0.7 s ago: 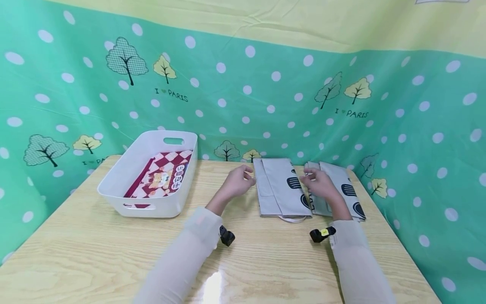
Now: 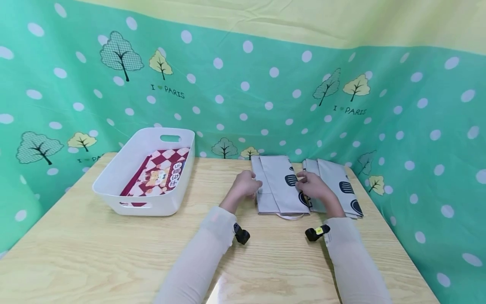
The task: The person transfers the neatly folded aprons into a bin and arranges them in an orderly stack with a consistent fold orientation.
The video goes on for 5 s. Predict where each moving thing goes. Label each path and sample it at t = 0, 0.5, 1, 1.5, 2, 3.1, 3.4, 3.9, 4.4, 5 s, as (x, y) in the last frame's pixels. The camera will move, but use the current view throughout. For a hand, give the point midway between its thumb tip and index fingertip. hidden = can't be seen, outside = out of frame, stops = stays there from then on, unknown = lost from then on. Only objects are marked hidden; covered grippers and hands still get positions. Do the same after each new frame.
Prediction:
folded gray apron with black utensil print: (279, 184) (278, 184) (276, 184) (276, 183) (276, 184) (275, 183) (274, 182) (276, 180) (272, 177) (264, 174)
left hand: (254, 180) (254, 182) (253, 182) (255, 181) (254, 181) (253, 181) (252, 180) (252, 176) (249, 174) (240, 170)

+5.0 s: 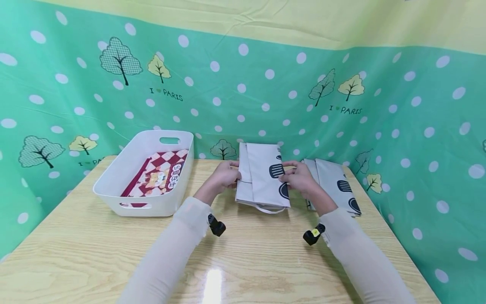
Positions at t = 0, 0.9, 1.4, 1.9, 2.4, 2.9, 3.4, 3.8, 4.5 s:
folded gray apron with black utensil print: (262, 174) (255, 166) (250, 158) (244, 150) (232, 148) (220, 148) (207, 149) (198, 149) (184, 151)
left hand: (238, 170) (230, 162) (224, 155) (217, 148) (204, 147) (192, 146) (180, 148) (171, 148) (157, 150)
right hand: (279, 171) (273, 162) (268, 153) (263, 146) (251, 145) (239, 144) (227, 145) (218, 145) (205, 146)

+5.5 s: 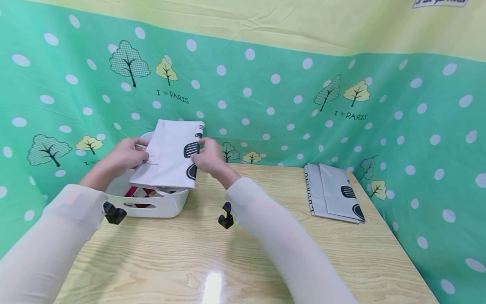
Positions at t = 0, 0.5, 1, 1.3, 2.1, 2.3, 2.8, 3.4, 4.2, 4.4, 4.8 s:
folded gray apron with black utensil print: (171, 154) (163, 155) (159, 156) (158, 156) (165, 172) stops
left hand: (143, 151) (135, 151) (130, 153) (128, 153) (139, 153) (146, 152) (169, 150) (194, 153) (219, 160) (225, 162) (233, 168)
right hand: (192, 149) (185, 150) (181, 153) (179, 153) (182, 154) (187, 151) (200, 148) (222, 147) (264, 150) (273, 152) (294, 157)

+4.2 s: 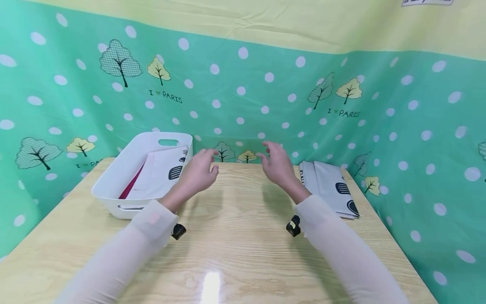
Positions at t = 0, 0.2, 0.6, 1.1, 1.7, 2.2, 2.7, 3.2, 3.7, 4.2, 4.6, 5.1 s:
folded gray apron with black utensil print: (329, 189) (329, 189) (329, 189) (329, 189) (329, 189) (327, 188) (323, 189) (315, 189) (307, 190) stops
left hand: (214, 160) (220, 162) (228, 168) (236, 171) (242, 175) (250, 181) (261, 184) (274, 187) (280, 188) (280, 189) (284, 191) (283, 193)
right hand: (259, 149) (268, 150) (288, 155) (312, 162) (330, 177) (328, 185) (323, 187) (316, 187) (307, 188) (305, 187) (307, 186) (326, 185)

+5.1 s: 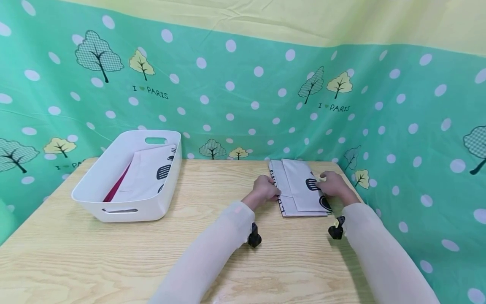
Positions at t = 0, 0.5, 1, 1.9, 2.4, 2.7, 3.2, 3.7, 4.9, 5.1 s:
folded gray apron with black utensil print: (298, 187) (298, 187) (298, 187) (290, 183) (280, 183) (274, 183) (266, 182) (254, 181) (240, 173) (238, 168)
left hand: (275, 190) (275, 190) (277, 188) (267, 181) (257, 181) (250, 181) (242, 180) (230, 179) (213, 171) (211, 166)
right hand: (317, 180) (314, 185) (313, 186) (305, 180) (296, 181) (290, 180) (282, 179) (272, 178) (259, 169) (257, 164)

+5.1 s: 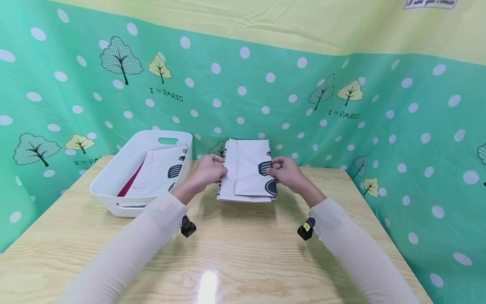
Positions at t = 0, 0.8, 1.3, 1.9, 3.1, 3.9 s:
folded gray apron with black utensil print: (248, 170) (235, 157) (222, 155) (207, 152) (171, 150) (155, 154)
left hand: (221, 167) (208, 152) (195, 151) (179, 149) (141, 147) (124, 150)
right hand: (266, 167) (255, 154) (244, 151) (228, 148) (195, 143) (179, 147)

